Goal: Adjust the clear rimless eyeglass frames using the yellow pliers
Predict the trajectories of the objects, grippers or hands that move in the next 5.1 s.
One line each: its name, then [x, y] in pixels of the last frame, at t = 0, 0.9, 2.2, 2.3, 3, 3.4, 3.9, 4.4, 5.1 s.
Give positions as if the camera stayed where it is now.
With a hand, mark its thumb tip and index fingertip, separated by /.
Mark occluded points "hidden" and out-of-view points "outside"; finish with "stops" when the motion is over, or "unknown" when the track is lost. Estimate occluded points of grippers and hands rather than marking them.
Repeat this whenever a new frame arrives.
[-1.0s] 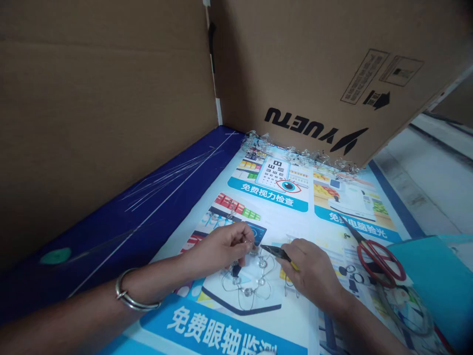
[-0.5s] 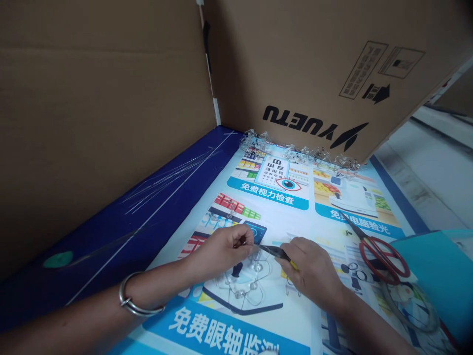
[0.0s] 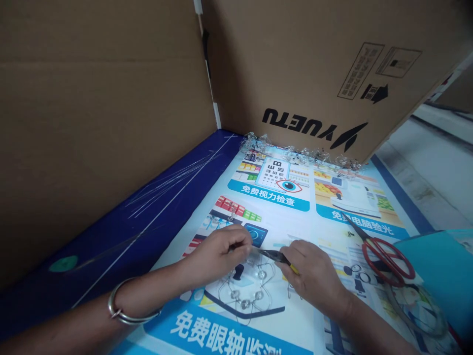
yellow-handled needle-nose pliers: [280, 257] [277, 263] [277, 267] [276, 267] [271, 267] stops
clear beaded wire frame: [247, 284] [248, 291] [246, 293] [245, 293] [241, 293] stops
left hand: [249, 247]/[246, 257] [254, 250]/[249, 260] [249, 267]/[250, 272] [249, 268]/[250, 271] [238, 268]/[245, 270] [235, 267]/[243, 271] [235, 269]/[242, 269] stops
right hand: [280, 263]/[281, 258] [277, 267]/[279, 265] [278, 273]/[278, 269] [278, 273]/[278, 269] [272, 272]/[272, 268] [272, 272]/[272, 269] [270, 271]/[273, 269] [270, 270]/[273, 267] [274, 272]/[272, 266]

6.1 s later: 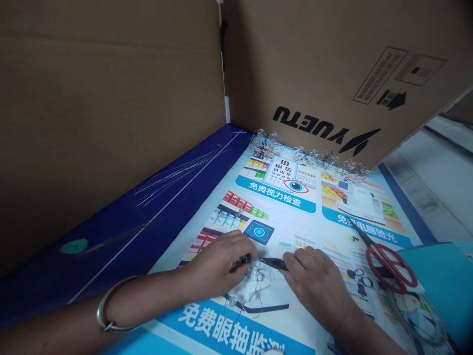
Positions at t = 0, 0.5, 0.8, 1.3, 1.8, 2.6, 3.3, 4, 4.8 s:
yellow-handled needle-nose pliers: [281, 264] [282, 265] [281, 265] [281, 264] [283, 263] [286, 266] [289, 286] [285, 294] [293, 290]
left hand: [244, 263]/[254, 262] [252, 266]/[261, 259] [257, 260]/[262, 263] [259, 260]/[264, 260] [261, 258]/[268, 257] [258, 257]/[260, 264] [259, 269]/[264, 271] [259, 267]/[255, 276] [259, 267]/[257, 275]
right hand: [286, 269]/[285, 266] [286, 270]/[285, 266] [286, 269]/[285, 267] [285, 269]/[285, 265] [285, 269]/[285, 265] [290, 270]/[289, 264] [297, 293]/[296, 289] [293, 299]/[295, 302] [297, 296]/[300, 298]

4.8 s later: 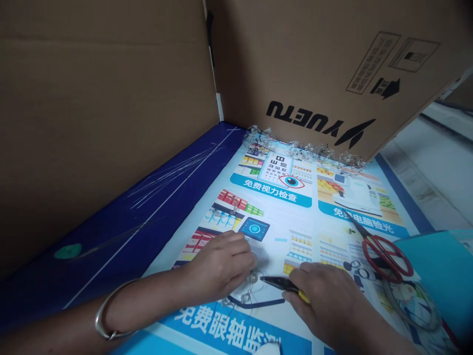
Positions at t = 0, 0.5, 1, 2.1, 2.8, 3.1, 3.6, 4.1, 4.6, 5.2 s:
yellow-handled needle-nose pliers: [287, 285] [280, 291] [285, 285] [281, 275] [282, 275] [278, 271] [274, 273] [270, 275] [269, 272] [269, 276]
clear beaded wire frame: [242, 289] [243, 290] [241, 286] [243, 286] [243, 286] [245, 285] [250, 287] [250, 289] [254, 290] [254, 292]
left hand: [251, 263]/[250, 271] [252, 262]/[245, 272] [247, 257]/[249, 263] [247, 255]/[250, 259] [246, 262]/[247, 272] [246, 271]/[246, 279] [241, 279]/[245, 285] [238, 287]/[247, 297] [240, 287]/[250, 289] [239, 286]/[250, 289]
right hand: [291, 291]/[294, 292] [287, 297]/[288, 298] [292, 292]/[293, 291] [287, 281]/[287, 282] [288, 280]/[288, 280] [285, 278]/[284, 278] [282, 276]/[282, 275] [287, 280]/[278, 269] [285, 275]/[276, 263] [283, 283]/[274, 263]

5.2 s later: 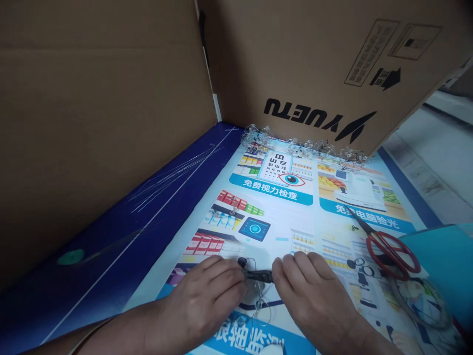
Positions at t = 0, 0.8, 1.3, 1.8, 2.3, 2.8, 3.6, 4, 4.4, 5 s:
yellow-handled needle-nose pliers: [269, 277] [268, 278] [268, 278] [268, 277] [268, 278] [268, 278] [268, 278] [274, 279] [263, 294] [265, 290]
clear beaded wire frame: [253, 294] [251, 295] [252, 295] [252, 294] [251, 294] [250, 295] [250, 294] [239, 294] [226, 299] [228, 301]
left hand: [238, 288]/[249, 291] [235, 294]/[250, 293] [233, 297]/[251, 292] [237, 299]/[251, 294] [236, 301]/[251, 295] [234, 297]/[249, 292] [233, 297]/[250, 294] [233, 269]/[240, 272] [228, 264]/[230, 271] [232, 263]/[232, 269]
right hand: [284, 284]/[274, 263] [279, 286]/[271, 264] [282, 282]/[273, 267] [283, 282]/[275, 275] [279, 283]/[278, 284] [283, 283]/[274, 274] [284, 284]/[275, 277] [284, 282]/[280, 276] [275, 292]/[268, 283] [277, 291]/[271, 282]

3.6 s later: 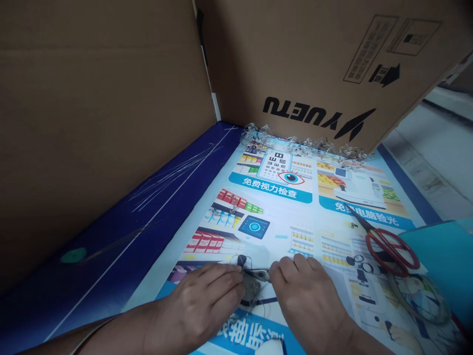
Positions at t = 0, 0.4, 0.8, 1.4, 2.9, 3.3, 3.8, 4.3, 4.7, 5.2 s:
yellow-handled needle-nose pliers: [267, 275] [273, 275] [262, 290] [264, 287] [269, 294] [270, 297] [279, 291] [279, 289] [277, 286] [279, 285]
clear beaded wire frame: [249, 291] [239, 291] [225, 296] [227, 297] [227, 300] [230, 301] [240, 299] [249, 301] [251, 299] [248, 301]
left hand: [233, 293]/[249, 290] [232, 266]/[239, 269] [228, 261]/[229, 268] [231, 260]/[231, 266] [233, 264]/[236, 269] [235, 269]/[238, 276] [240, 272]/[244, 274] [252, 267]/[243, 276] [240, 266]/[244, 272] [237, 273]/[241, 283]
right hand: [283, 281]/[274, 273] [282, 278]/[279, 273] [274, 289]/[267, 279] [276, 287]/[270, 279] [282, 294]/[275, 288] [285, 296]/[278, 291] [292, 291]/[285, 283] [296, 286]/[286, 278] stops

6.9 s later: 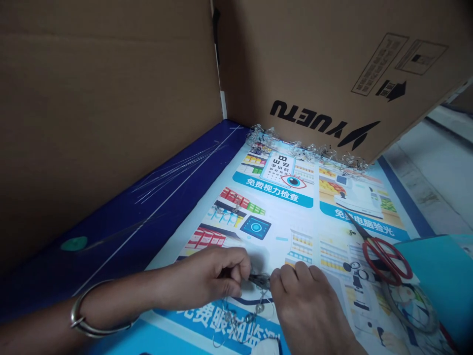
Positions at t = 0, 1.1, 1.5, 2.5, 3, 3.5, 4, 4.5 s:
yellow-handled needle-nose pliers: [267, 282] [265, 283] [266, 280] [266, 278] [272, 273] [275, 270] [272, 271] [264, 270]
clear beaded wire frame: [244, 308] [242, 309] [243, 306] [242, 305] [244, 295] [243, 288] [239, 291] [237, 291]
left hand: [239, 291]/[243, 284] [233, 273]/[232, 280] [238, 270]/[237, 278] [239, 265]/[240, 274] [241, 262]/[243, 269] [242, 266]/[245, 273] [241, 257]/[245, 264] [241, 256]/[244, 263]
right hand: [283, 290]/[279, 288] [284, 293]/[273, 277] [283, 288]/[272, 273] [283, 283]/[273, 274] [281, 277]/[277, 271] [285, 273]/[280, 270] [281, 275]/[277, 269] [276, 274]/[274, 272]

